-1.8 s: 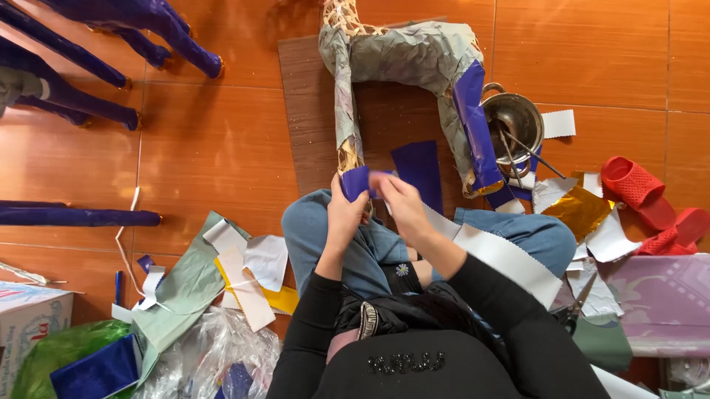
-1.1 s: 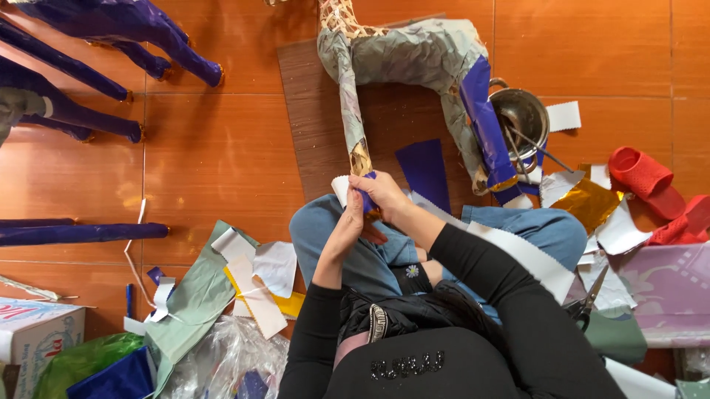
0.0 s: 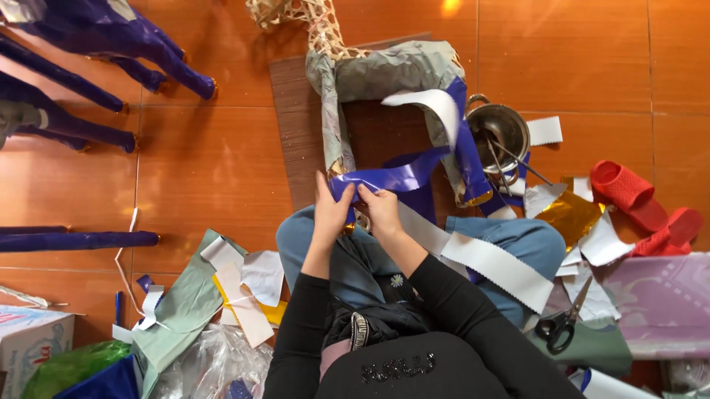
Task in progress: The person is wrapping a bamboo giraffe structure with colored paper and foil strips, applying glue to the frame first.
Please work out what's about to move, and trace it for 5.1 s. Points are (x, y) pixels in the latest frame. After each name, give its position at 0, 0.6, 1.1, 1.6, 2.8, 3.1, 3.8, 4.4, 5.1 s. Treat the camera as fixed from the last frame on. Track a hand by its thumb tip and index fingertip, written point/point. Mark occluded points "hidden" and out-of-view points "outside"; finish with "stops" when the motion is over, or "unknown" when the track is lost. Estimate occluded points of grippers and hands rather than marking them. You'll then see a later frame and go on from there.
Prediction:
paper-covered bamboo giraffe frame: (383, 72) (384, 73) (392, 72) (394, 81) (395, 79) (394, 76) (402, 87) (400, 88) (411, 95)
purple paper strip with white back: (399, 175) (382, 183) (337, 196) (360, 137) (346, 193) (344, 186) (381, 153) (348, 193) (331, 170)
left hand: (353, 184)/(318, 169) (358, 192)/(337, 177) (347, 190)/(306, 172) (405, 173)/(392, 149) (365, 198)/(336, 162) (369, 191)/(324, 164) (360, 164)/(335, 129) (360, 183)/(338, 158) (324, 139)/(293, 105)
right hand: (360, 185)/(364, 195) (350, 180)/(345, 192) (331, 177)/(334, 174) (346, 189)/(357, 185) (336, 158)/(339, 169) (335, 152)/(337, 159) (358, 166)/(359, 180) (337, 155)/(336, 156) (343, 145)/(341, 148)

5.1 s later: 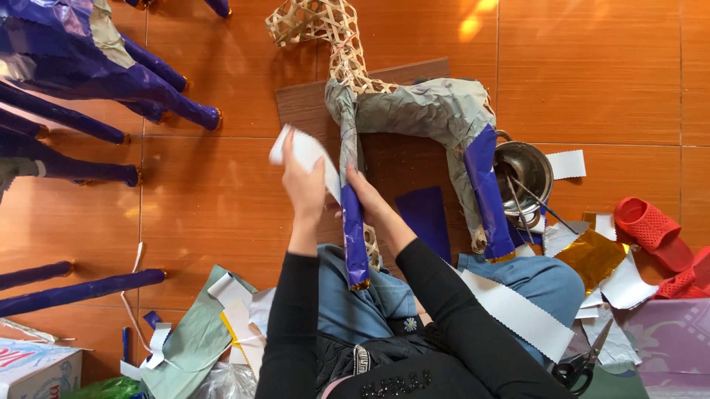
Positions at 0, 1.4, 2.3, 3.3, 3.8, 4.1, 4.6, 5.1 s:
paper-covered bamboo giraffe frame: (405, 111) (398, 105) (389, 90) (372, 100) (383, 111) (381, 111) (381, 109) (379, 106)
purple paper strip with white back: (333, 188) (344, 204) (316, 202) (319, 202) (342, 208) (341, 208) (338, 207) (339, 231)
thin glue brush: (544, 206) (544, 206) (526, 175) (473, 165) (333, 179) (329, 177) (335, 156) (495, 192)
left hand: (324, 160)/(291, 130) (366, 190)/(321, 160) (316, 152)/(316, 137) (305, 154)/(308, 142) (306, 156)/(316, 148) (284, 160)/(312, 147) (284, 158)/(310, 145) (337, 176)/(334, 141)
right hand: (342, 163)/(342, 165) (336, 159)/(337, 157) (497, 197)/(506, 176) (505, 213)/(487, 193) (369, 199)/(357, 187) (370, 198)/(359, 189) (370, 183)/(361, 170) (510, 216)/(508, 211)

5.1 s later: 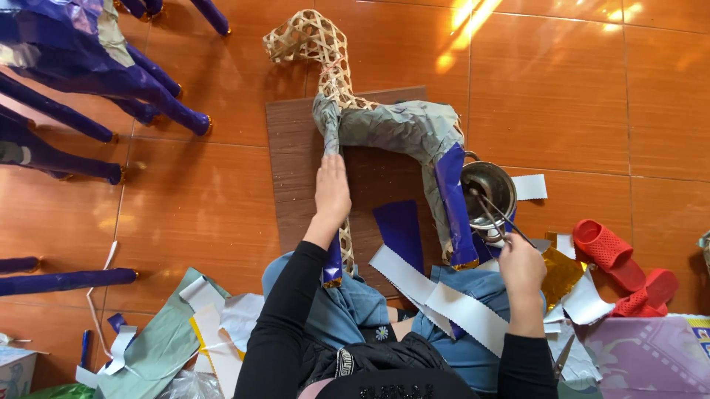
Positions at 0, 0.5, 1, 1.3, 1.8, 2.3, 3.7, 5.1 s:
paper-covered bamboo giraffe frame: (386, 125) (391, 122) (402, 130) (405, 129) (403, 123) (327, 67) (278, 122) (288, 117)
purple paper strip with white back: (333, 244) (332, 216) (341, 221) (346, 226) (350, 185) (399, 174) (350, 204) (350, 204)
thin glue brush: (494, 219) (522, 223) stops
gold foil sheet with white back: (561, 274) (561, 274) (561, 274) (561, 274) (561, 274) (561, 274) (596, 280) (600, 229)
left hand: (338, 190)/(339, 155) (329, 152)/(315, 149) (356, 174)/(349, 171) (350, 175)/(330, 145) (330, 200)/(311, 189) (281, 237)/(308, 207) (317, 253)/(319, 241) (324, 248)/(321, 237)
right hand: (506, 244)/(503, 239) (385, 230)/(379, 219) (332, 249)/(339, 237) (334, 248)/(340, 237) (344, 211)/(348, 198) (453, 224)/(416, 243) (605, 287)/(633, 281) (612, 255)/(620, 254)

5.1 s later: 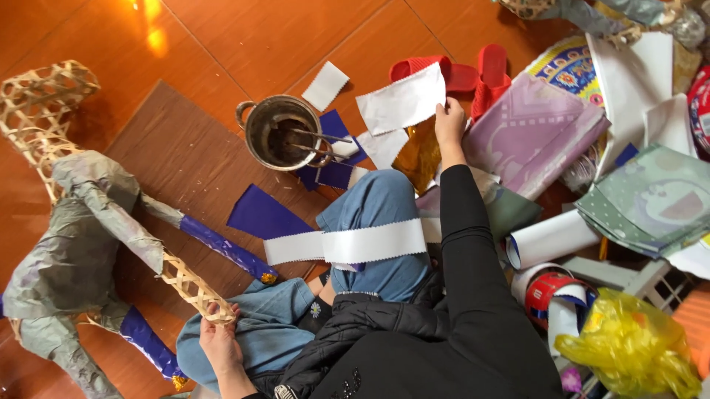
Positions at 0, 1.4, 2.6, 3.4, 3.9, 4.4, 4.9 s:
paper-covered bamboo giraffe frame: (72, 244) (76, 239) (54, 258) (97, 231) stops
gold foil sheet with white back: (402, 100) (369, 79) stops
gold foil sheet with white back: (419, 155) (424, 127) (456, 120) stops
small gold foil piece with white back: hidden hidden (377, 120) (259, 240) (275, 263) (267, 257) (259, 266)
left hand: (221, 311)/(216, 302) (217, 311)/(215, 303) (215, 321)/(213, 313) (269, 291)/(281, 284) (269, 292)/(264, 279) (247, 293)/(256, 284) (230, 294)/(248, 281)
right hand: (439, 105)/(445, 98) (434, 152)/(429, 146) (380, 134)/(389, 129) (272, 257)/(270, 252) (284, 245)/(286, 239) (285, 226)/(288, 221) (263, 245)/(270, 239)

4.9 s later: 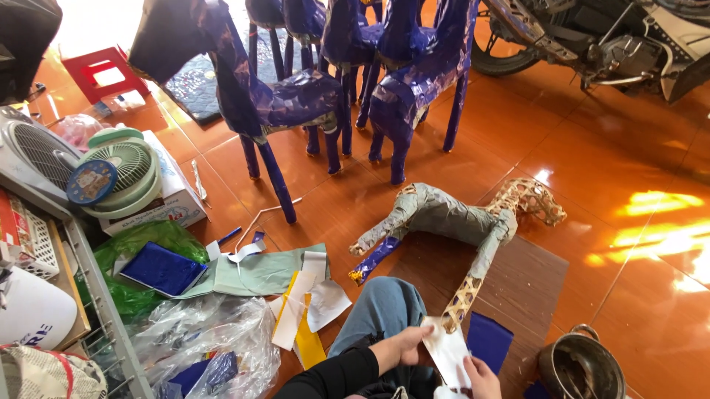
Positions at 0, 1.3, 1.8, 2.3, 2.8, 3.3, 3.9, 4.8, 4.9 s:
small gold foil piece with white back: (447, 351) (451, 335) (447, 342) (449, 344) (463, 326) (455, 321) (459, 329) (450, 338) (451, 339)
left hand: (430, 326)/(432, 339) (439, 308)/(451, 327) (437, 313)/(446, 331) (439, 314)/(449, 332) (436, 299)/(459, 323) (464, 334)/(451, 320) (468, 317)/(457, 300) (474, 315)/(459, 304) (475, 318)/(460, 303)
right hand: (468, 358)/(467, 362) (458, 361)/(459, 359) (468, 346)/(470, 329) (464, 341)/(466, 323) (479, 335)/(483, 338) (472, 322)/(483, 317) (468, 325)/(473, 316) (463, 323)/(461, 318) (466, 325)/(464, 319)

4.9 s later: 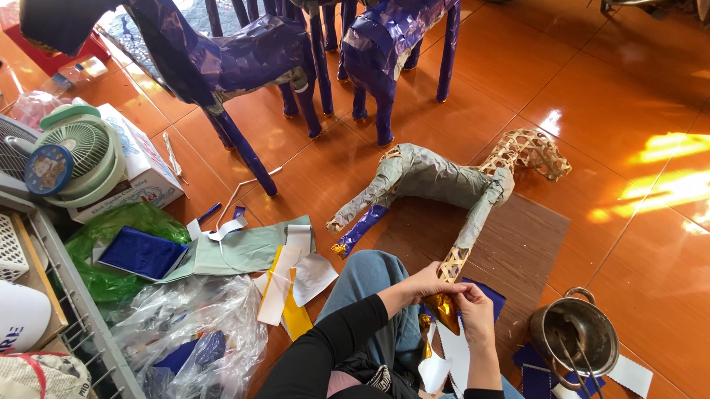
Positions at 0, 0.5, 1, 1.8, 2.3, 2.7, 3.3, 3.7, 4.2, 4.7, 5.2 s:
paper-covered bamboo giraffe frame: (444, 181) (445, 172) (470, 170) (482, 175) (485, 177) (472, 174) (469, 171) (472, 171) (462, 186) (474, 183) (484, 184)
small gold foil piece with white back: (442, 307) (449, 301) (457, 303) (459, 299) (460, 299) (448, 296) (443, 293) (438, 295) (432, 309) (438, 313) (439, 314)
long white and purple serrated strip: outside outside outside outside outside outside outside outside outside (549, 377) (509, 390)
left hand: (464, 288)/(449, 270) (470, 287)/(455, 267) (488, 298)/(473, 276) (481, 290)/(470, 268) (487, 292)/(477, 270) (472, 291)/(468, 269) (462, 286)/(462, 262) (458, 288)/(459, 264) (455, 299)/(450, 277) (459, 304)/(459, 278) (464, 307)/(464, 279)
right hand: (456, 292)/(454, 286) (458, 308)/(455, 304) (465, 295)/(465, 301) (464, 297)/(474, 295) (474, 286)/(483, 281) (460, 303)/(487, 273) (477, 333)/(490, 325) (487, 349)/(500, 341) (509, 320)/(509, 336) (572, 331)/(571, 333) (578, 322)/(581, 324)

